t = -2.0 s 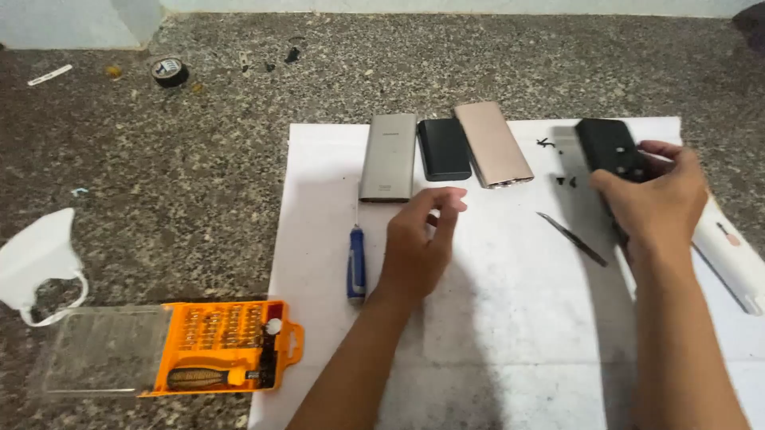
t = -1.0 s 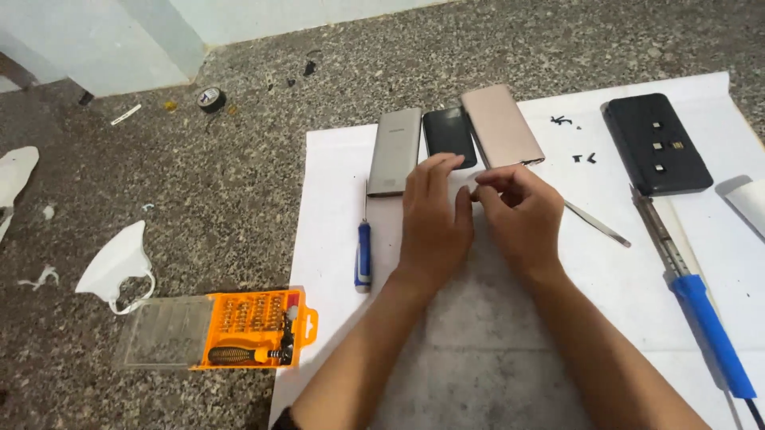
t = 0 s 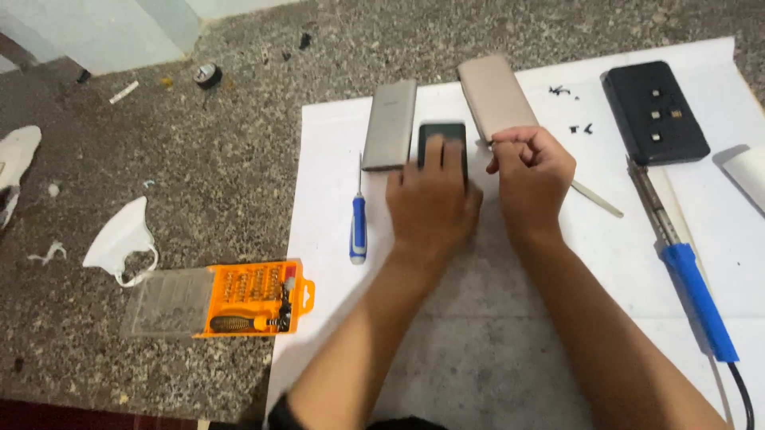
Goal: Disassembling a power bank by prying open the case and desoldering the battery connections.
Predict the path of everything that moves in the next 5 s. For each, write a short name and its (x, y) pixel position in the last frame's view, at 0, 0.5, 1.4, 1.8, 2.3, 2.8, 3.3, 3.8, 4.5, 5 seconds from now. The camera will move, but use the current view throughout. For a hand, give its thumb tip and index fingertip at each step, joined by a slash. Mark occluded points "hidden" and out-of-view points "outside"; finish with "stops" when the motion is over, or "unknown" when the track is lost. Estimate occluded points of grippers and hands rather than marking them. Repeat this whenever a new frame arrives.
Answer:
small black power bank: (442, 148) (448, 232) (446, 228) (442, 242) (446, 243) (442, 245) (416, 234) (425, 243) (427, 218) (421, 220)
left hand: (467, 186)/(452, 147) (471, 271)/(449, 232) (451, 274)/(428, 211) (461, 264)/(421, 207) (448, 267)/(438, 217) (456, 259)/(428, 214) (427, 247)/(400, 203) (414, 245)/(409, 205) (422, 249)/(407, 213) (422, 245)/(375, 201)
right hand: (503, 146)/(493, 143) (502, 154)/(487, 147) (458, 185)/(461, 188) (444, 193)/(453, 206) (436, 194)/(445, 213) (425, 201)/(428, 223) (421, 234)/(411, 215) (420, 229)/(435, 226) (453, 204)/(432, 213) (445, 234)/(434, 196)

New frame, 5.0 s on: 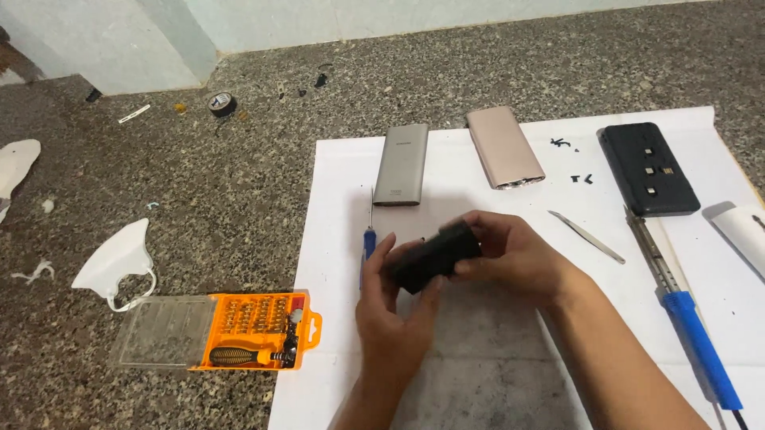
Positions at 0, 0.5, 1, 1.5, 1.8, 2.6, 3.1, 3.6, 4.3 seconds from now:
small black power bank: (434, 257) (446, 271) (439, 261) (430, 276) (448, 263) (471, 253) (463, 238) (465, 242) (459, 240)
blue-handled screwdriver: (368, 246) (368, 246) (368, 246) (368, 246) (368, 246) (368, 246) (368, 246) (361, 276) (645, 121)
left hand: (437, 282)/(392, 236) (435, 287)/(408, 247) (453, 288)/(419, 243) (441, 278)/(414, 250) (486, 291)/(428, 230) (487, 254)/(476, 217) (476, 249)/(467, 212) (475, 244)/(466, 202) (473, 254)/(458, 213)
right hand: (458, 272)/(446, 234) (464, 276)/(462, 258) (444, 243)/(416, 239) (439, 235)/(447, 279) (453, 225)/(465, 263) (478, 203)/(501, 252) (508, 187)/(493, 217) (387, 279)/(367, 276) (669, 81)/(671, 97)

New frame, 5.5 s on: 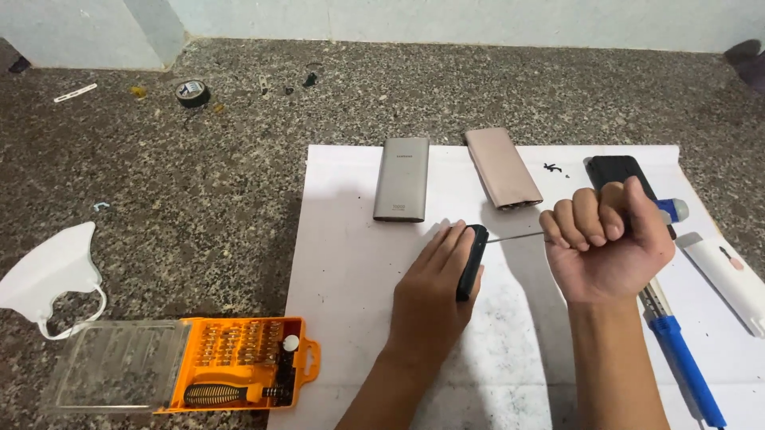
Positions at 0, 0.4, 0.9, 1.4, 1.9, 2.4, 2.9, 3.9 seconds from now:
small black power bank: (472, 262) (465, 275) (459, 273) (458, 271) (459, 272) (460, 266) stops
blue-handled screwdriver: (622, 219) (586, 217) (574, 222) (569, 222) (566, 223) (578, 221) (577, 221) (563, 218)
left hand: (479, 265)/(471, 232) (495, 330)/(463, 237) (496, 310)/(456, 231) (493, 305)/(456, 232) (494, 304)/(455, 232) (494, 303)/(451, 218) (491, 301)/(450, 224) (489, 294)/(457, 226)
right hand: (626, 182)/(616, 237) (579, 179)/(583, 233) (581, 180)/(578, 227) (569, 184)/(576, 228) (558, 188)/(575, 229) (571, 185)/(588, 227) (568, 184)/(584, 230) (533, 200)/(561, 235)

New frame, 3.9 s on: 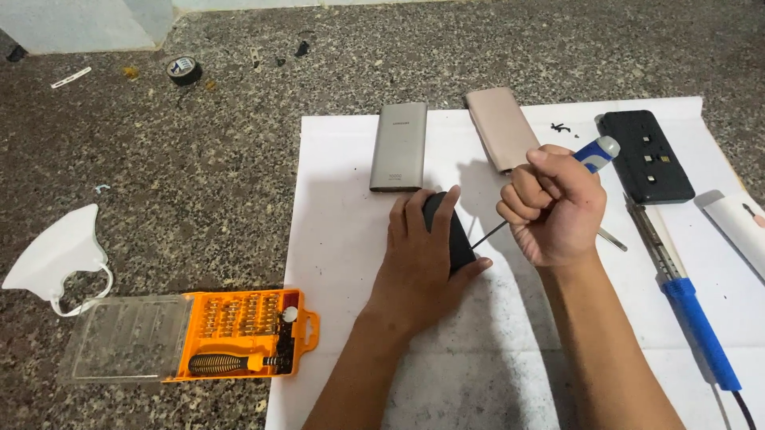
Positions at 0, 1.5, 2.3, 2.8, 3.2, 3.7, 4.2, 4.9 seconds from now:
blue-handled screwdriver: (564, 176) (561, 176) (577, 178) (570, 187) (553, 189) (574, 185) (549, 185) (542, 187)
left hand: (489, 261)/(454, 192) (488, 264)/(465, 200) (484, 261)/(450, 193) (484, 256)/(436, 187) (487, 262)/(435, 187) (487, 264)/(440, 188) (491, 261)/(461, 203) (451, 224)/(414, 190)
right hand: (532, 157)/(563, 194) (522, 159)/(557, 194) (564, 156)/(584, 193) (565, 157)/(580, 195) (537, 161)/(560, 201) (559, 154)/(581, 192) (525, 159)/(552, 193) (524, 157)/(550, 191)

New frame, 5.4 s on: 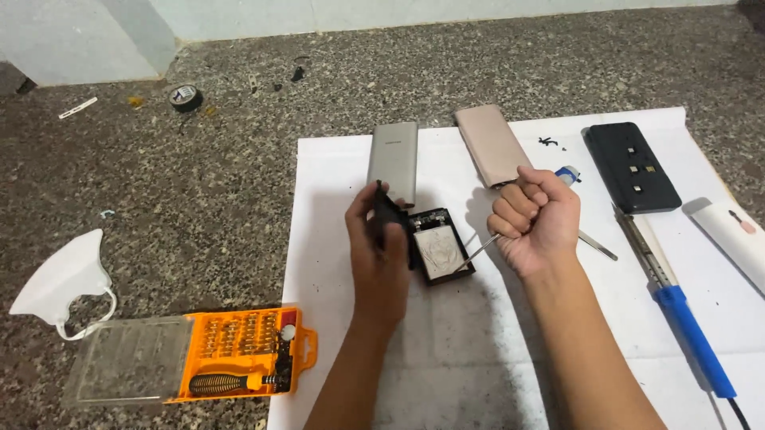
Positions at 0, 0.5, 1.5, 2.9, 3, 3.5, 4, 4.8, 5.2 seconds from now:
small black power bank: (440, 246) (440, 246) (440, 246) (442, 247) (450, 251) (454, 251) (455, 253) (455, 254) (459, 245)
black power bank cover: (392, 222) (364, 223) (338, 217) (333, 239) stops
blue-handled screwdriver: (540, 201) (544, 200) (550, 199) (572, 198) (573, 196) (572, 194) (537, 192) (539, 199) (543, 199)
left hand: (395, 223)/(372, 187) (372, 216)/(356, 185) (352, 219)/(316, 200) (447, 276)/(441, 207) (437, 277)/(442, 206) (459, 274)/(447, 218) (462, 277)/(452, 221) (467, 276)/(452, 221) (458, 246)/(440, 200)
right hand: (522, 170)/(545, 204) (525, 167)/(550, 203) (534, 166)/(555, 202) (592, 153)/(575, 187) (594, 147)/(573, 184) (584, 143)/(569, 185) (511, 157)/(516, 206) (534, 157)/(538, 194) (534, 156)/(540, 195)

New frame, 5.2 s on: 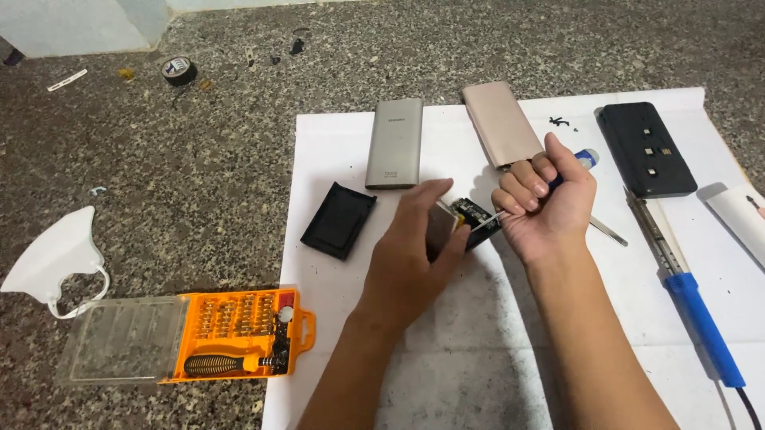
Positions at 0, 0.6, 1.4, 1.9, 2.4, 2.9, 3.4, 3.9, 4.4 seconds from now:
small black power bank: (469, 228) (446, 242) (446, 242) (446, 242) (446, 242) (446, 242) (446, 242) (457, 242) (460, 265)
silver pouch battery cell: (443, 225) (411, 211) (374, 219) (389, 225) (394, 229) (390, 227) (374, 223) (357, 228) (357, 228)
blue-handled screwdriver: (556, 182) (553, 179) (552, 177) (555, 176) (555, 177) (559, 178) (562, 179) (573, 181) (581, 179)
left hand: (466, 230)/(448, 181) (436, 214)/(407, 172) (389, 226)/(368, 181) (406, 234)/(386, 192) (413, 225)/(389, 191) (418, 219)/(392, 191) (389, 216)/(381, 187) (480, 275)/(451, 195) (468, 243)/(429, 207)
right hand: (548, 137)/(553, 178) (544, 134)/(548, 175) (537, 132)/(545, 173) (540, 133)/(549, 173) (540, 133)/(548, 171) (550, 130)/(555, 170) (556, 131)/(559, 171) (572, 134)/(574, 174) (578, 134)/(582, 174)

